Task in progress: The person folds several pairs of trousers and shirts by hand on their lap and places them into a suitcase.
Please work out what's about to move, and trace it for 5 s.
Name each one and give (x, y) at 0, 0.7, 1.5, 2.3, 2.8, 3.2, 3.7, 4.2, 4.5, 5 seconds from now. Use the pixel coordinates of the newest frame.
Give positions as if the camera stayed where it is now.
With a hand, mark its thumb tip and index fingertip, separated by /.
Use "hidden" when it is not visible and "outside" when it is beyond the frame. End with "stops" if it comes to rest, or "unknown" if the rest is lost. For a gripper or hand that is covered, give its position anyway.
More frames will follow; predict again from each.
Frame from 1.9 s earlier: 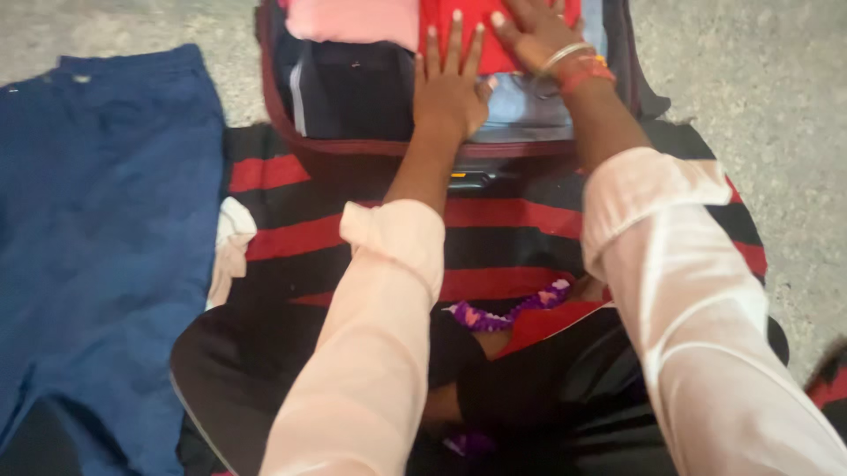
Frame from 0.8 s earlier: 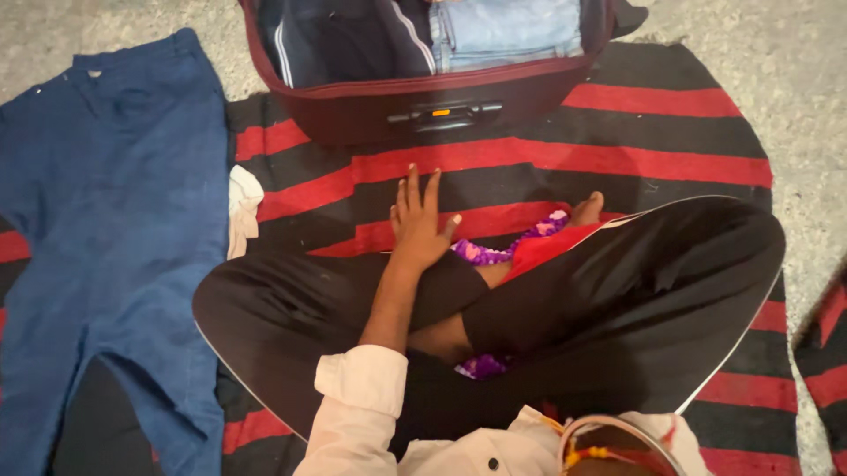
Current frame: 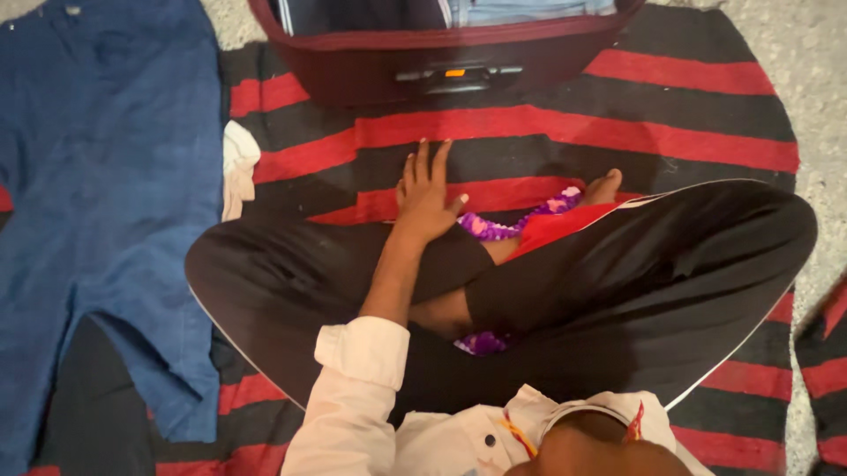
blue trousers: (112, 192) (112, 192) (54, 202) (381, 316) (501, 257) (531, 254) (565, 168) (482, 191) (490, 187) (488, 198)
left hand: (464, 204)/(445, 141) (229, 160)/(209, 155) outside (199, 325)/(192, 308) (417, 366)/(423, 323) (217, 228)/(229, 227) (231, 93)/(188, 56) (373, 220)/(363, 207) (475, 343)/(474, 302) (450, 318)/(458, 311)
right hand: outside (460, 281)/(443, 303) (455, 291)/(445, 300) (536, 193)/(479, 214) (662, 174)/(670, 131) (727, 161)/(733, 139) (783, 97)/(845, 58) (574, 221)/(570, 190) (572, 270)/(570, 245) (562, 287)/(561, 256)

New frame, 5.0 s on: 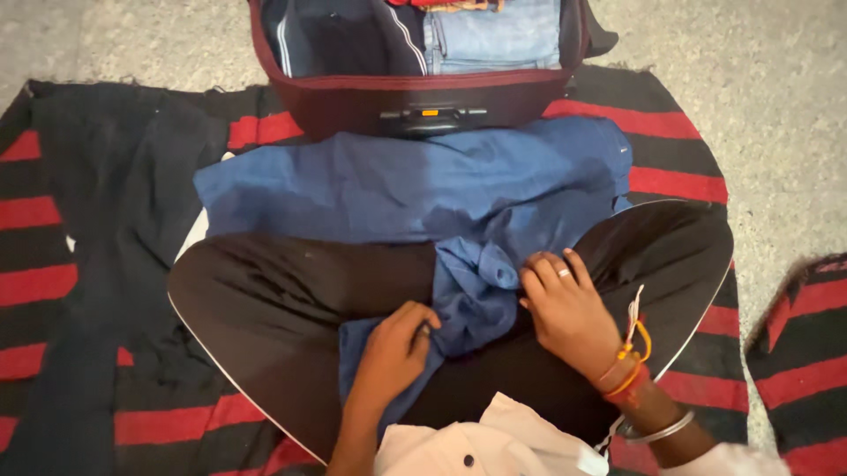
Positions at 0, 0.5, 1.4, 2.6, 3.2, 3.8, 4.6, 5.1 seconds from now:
blue trousers: (457, 218) (468, 235) (483, 203) (447, 242) (423, 234) (420, 242) (387, 244) (389, 251)
left hand: (423, 332)/(430, 325) (468, 359)/(454, 317) (315, 403)/(346, 366) (228, 182)/(199, 171) (74, 173)/(54, 172) (436, 197)/(429, 165) (332, 197)/(343, 180) (362, 216)/(345, 189)
right hand: (525, 301)/(523, 272) (519, 309)/(524, 283) (572, 263)/(558, 238) (553, 147)/(594, 133) (574, 72)/(586, 39) (509, 190)/(545, 159) (461, 273)/(438, 268) (420, 236)/(421, 233)

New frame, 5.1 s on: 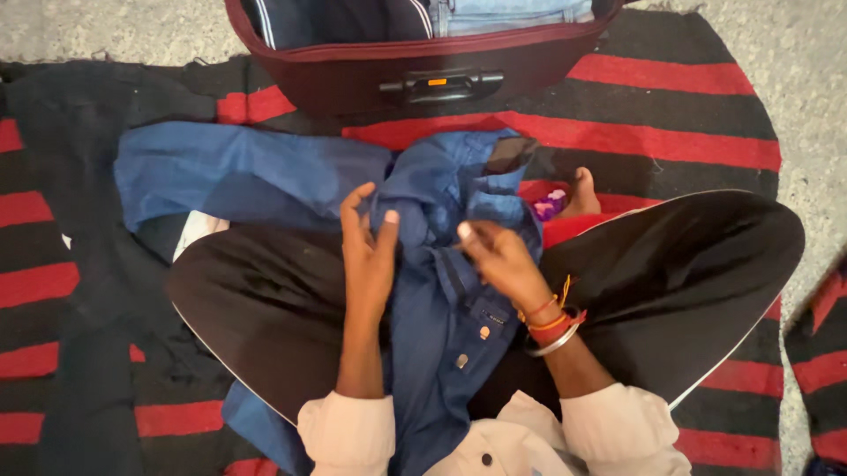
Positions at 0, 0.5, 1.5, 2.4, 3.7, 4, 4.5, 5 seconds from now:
blue trousers: (423, 251) (412, 258) (409, 197) (393, 222) (421, 259) (427, 264) (409, 263) (411, 268)
left hand: (395, 216)/(374, 186) (377, 269)/(360, 237) (384, 191)/(363, 154) (366, 207)/(353, 176) (455, 350)/(443, 327) (424, 230)/(381, 157) (342, 173)/(328, 157) (402, 291)/(395, 272)
right hand: (457, 233)/(455, 227) (457, 148)/(454, 167) outside (496, 214)/(481, 195) (490, 195)/(491, 169) (458, 186)/(450, 169) (475, 237)/(476, 194) (538, 174)/(531, 155)

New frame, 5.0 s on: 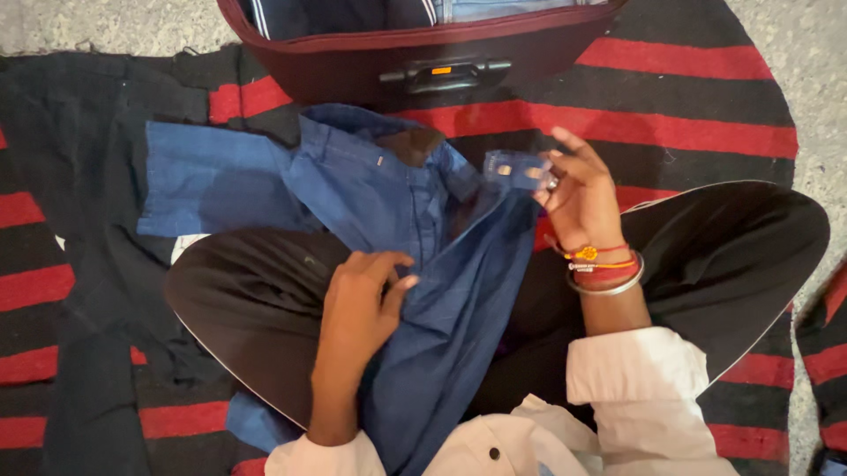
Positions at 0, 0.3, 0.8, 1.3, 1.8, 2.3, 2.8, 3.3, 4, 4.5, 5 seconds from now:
blue trousers: (423, 258) (417, 250) (415, 255) (417, 255) (420, 257) (424, 248) (423, 254) (430, 262) (435, 267) (435, 279) (441, 286)
left hand: (415, 281)/(408, 262) (434, 288)/(420, 270) (422, 289)/(413, 272) (427, 286)/(413, 278) (437, 287)/(422, 278) (449, 274)/(434, 291) (460, 299)/(447, 312) (436, 183)/(424, 165) (433, 198)/(427, 185) (441, 209)/(435, 201) (449, 213)/(445, 206)
right hand: (556, 157)/(547, 137) (468, 229)/(463, 219) (435, 278)/(437, 265) (435, 271)/(437, 264) (456, 226)/(459, 222) (464, 222)/(464, 221) (467, 197)/(458, 192) (473, 212)/(467, 191) (460, 207)/(456, 201) (459, 218)/(463, 216) (456, 218)/(472, 229)

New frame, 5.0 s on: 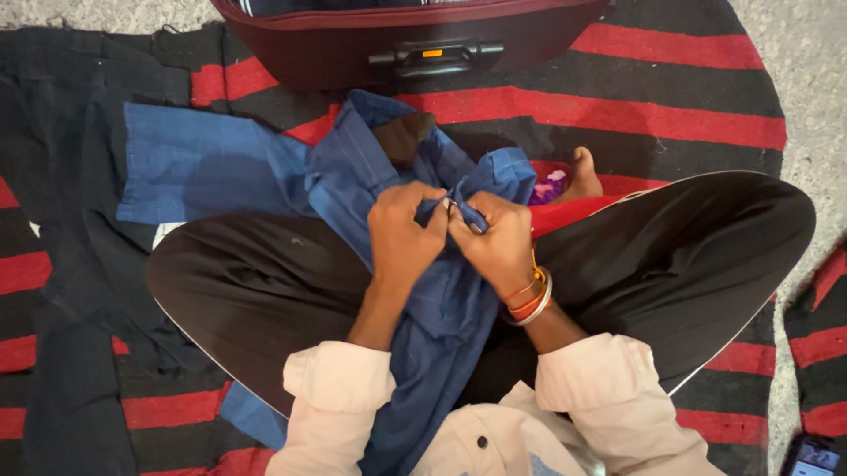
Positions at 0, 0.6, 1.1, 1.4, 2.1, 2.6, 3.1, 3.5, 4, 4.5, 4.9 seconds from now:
blue trousers: (434, 278) (432, 273) (425, 269) (427, 270) (440, 285) (439, 288) (437, 286) (428, 285) (446, 246) (567, 263) (496, 274)
left hand: (443, 203)/(439, 196) (441, 215)/(447, 196) (390, 221)/(419, 183) (410, 224)/(414, 206) (431, 231)/(428, 222) (428, 228)/(425, 222) (428, 237)/(430, 228) (430, 249)/(443, 232) (433, 290)/(413, 227) (484, 465)/(497, 374) (381, 314)/(375, 242)
right hand: (451, 209)/(466, 220) (459, 206)/(464, 214) (459, 198)/(473, 202) (450, 209)/(461, 201) (454, 240)/(455, 232) (450, 246)/(453, 234) (443, 234)/(451, 232) (451, 254)/(460, 175) (642, 131)/(629, 166) (737, 250)/(714, 242) (704, 211)/(703, 192)

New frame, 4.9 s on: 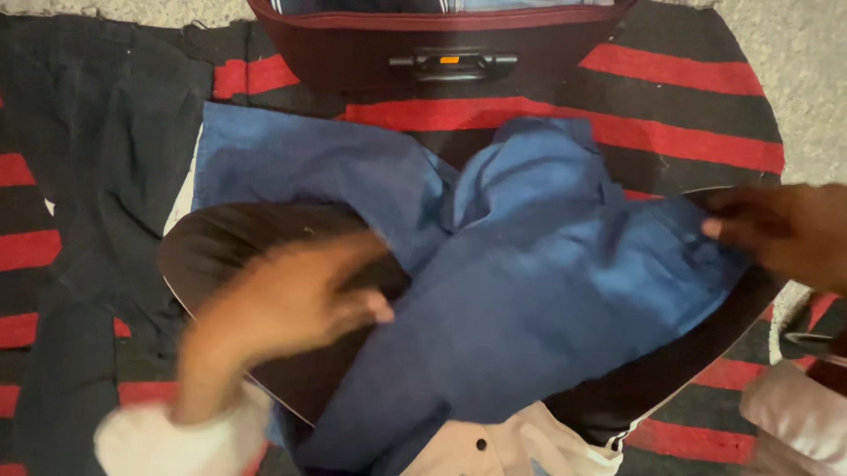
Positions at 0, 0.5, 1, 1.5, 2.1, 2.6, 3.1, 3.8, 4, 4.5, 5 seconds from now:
blue trousers: (496, 284) (474, 242) (479, 227) (487, 214) (469, 223) (476, 209) (487, 201) (468, 205) (463, 204) (469, 204) (464, 209)
left hand: (378, 315)/(378, 244) (243, 140)/(218, 93) (168, 90)/(153, 89) (183, 117)/(161, 119) (167, 172)/(146, 152) (323, 143)/(306, 103) (401, 178)/(373, 94) (414, 209)/(403, 114) (421, 203)/(403, 111) (391, 184)/(366, 106) (241, 205)/(227, 120)
right hand: (707, 230)/(707, 212) (541, 115)/(561, 88) (660, 39)/(689, 26) (756, 12)/outside (488, 236)/(470, 216) (592, 93)/(627, 72) (640, 50)/(680, 30) (530, 196)/(518, 140) (465, 162)/(469, 101) (485, 148)/(498, 95) (447, 192)/(427, 135)

